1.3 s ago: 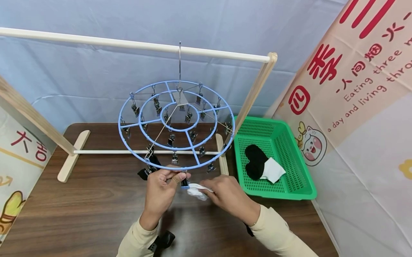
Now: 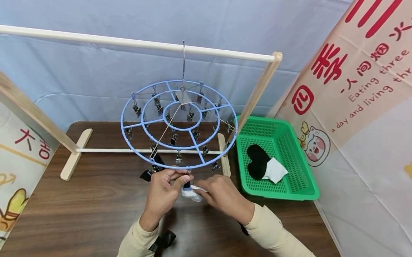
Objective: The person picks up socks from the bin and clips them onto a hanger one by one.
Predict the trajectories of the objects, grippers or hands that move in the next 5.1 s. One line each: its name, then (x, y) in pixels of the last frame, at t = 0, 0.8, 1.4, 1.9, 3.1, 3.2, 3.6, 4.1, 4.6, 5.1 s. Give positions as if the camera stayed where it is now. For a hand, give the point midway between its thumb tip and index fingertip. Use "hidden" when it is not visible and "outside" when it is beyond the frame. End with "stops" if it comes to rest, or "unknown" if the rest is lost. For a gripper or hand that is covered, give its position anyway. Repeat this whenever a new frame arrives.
white sock: (192, 193) (192, 194) (192, 196) (163, 176) stops
left hand: (196, 174) (197, 176) (195, 177) (190, 177) (185, 182) (188, 182) (196, 179) stops
right hand: (201, 191) (202, 191) (205, 194) (208, 194) (253, 170) (259, 169) (273, 167) (274, 173) stops

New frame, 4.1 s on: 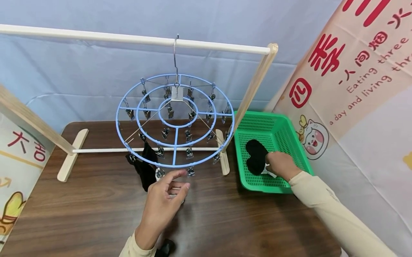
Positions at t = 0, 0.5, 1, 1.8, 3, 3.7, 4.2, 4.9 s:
white sock: (269, 170) (268, 161) (268, 162) (268, 164) (250, 161) (246, 160) (241, 174) (220, 192)
left hand: (193, 178) (193, 178) (193, 178) (194, 177) (199, 169) (201, 172) (202, 173) (197, 171)
right hand: (273, 169) (273, 172) (271, 171) (272, 156) (259, 148) (257, 148) (245, 161) (214, 181)

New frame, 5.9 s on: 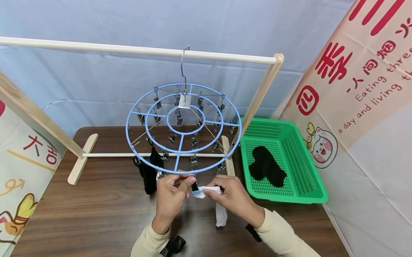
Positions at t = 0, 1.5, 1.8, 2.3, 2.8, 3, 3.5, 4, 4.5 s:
white sock: (217, 202) (209, 202) (206, 200) (201, 200) (175, 199) stops
left hand: (199, 178) (199, 178) (198, 178) (197, 180) (194, 180) (193, 181) (188, 181) (180, 185) (176, 186)
right hand: (211, 192) (204, 191) (205, 191) (208, 192) (223, 185) (236, 175) (268, 153) (271, 142) (271, 143)

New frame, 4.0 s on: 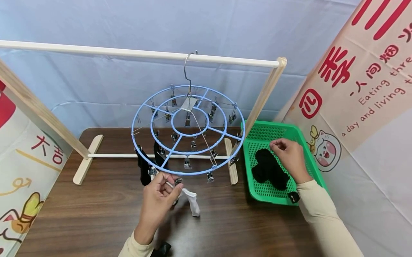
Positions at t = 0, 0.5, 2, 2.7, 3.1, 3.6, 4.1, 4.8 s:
black sock: (260, 173) (260, 173) (265, 168) (267, 161) (267, 161) (267, 159) (260, 160) (261, 161)
left hand: (184, 185) (180, 187) (177, 180) (176, 181) (169, 179) (162, 183) (192, 191) (207, 182)
right hand: (274, 145) (274, 145) (276, 157) (278, 152) (276, 153) (271, 146) (268, 150) (273, 151)

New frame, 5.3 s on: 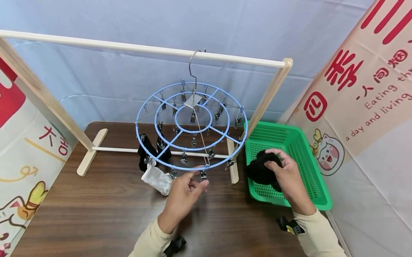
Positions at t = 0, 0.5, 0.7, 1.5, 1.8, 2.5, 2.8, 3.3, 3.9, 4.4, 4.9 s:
black sock: (261, 169) (253, 185) (251, 184) (232, 191) (229, 188) (222, 184) (218, 183) (216, 181) (215, 180) (212, 181) (210, 184)
right hand: (269, 157) (258, 168) (253, 171) (238, 179) (235, 179) (227, 179) (224, 179) (220, 180) (216, 182) stops

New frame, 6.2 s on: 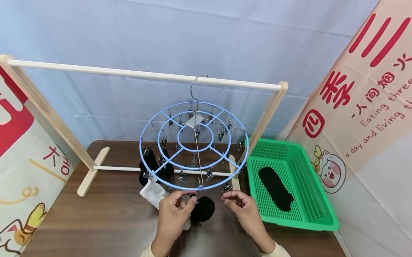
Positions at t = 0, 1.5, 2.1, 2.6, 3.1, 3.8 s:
black sock: (276, 188) (276, 188) (274, 182) (273, 178) (275, 178) (272, 184)
left hand: (201, 195) (189, 196) (183, 195) (188, 198) (201, 200) (206, 198)

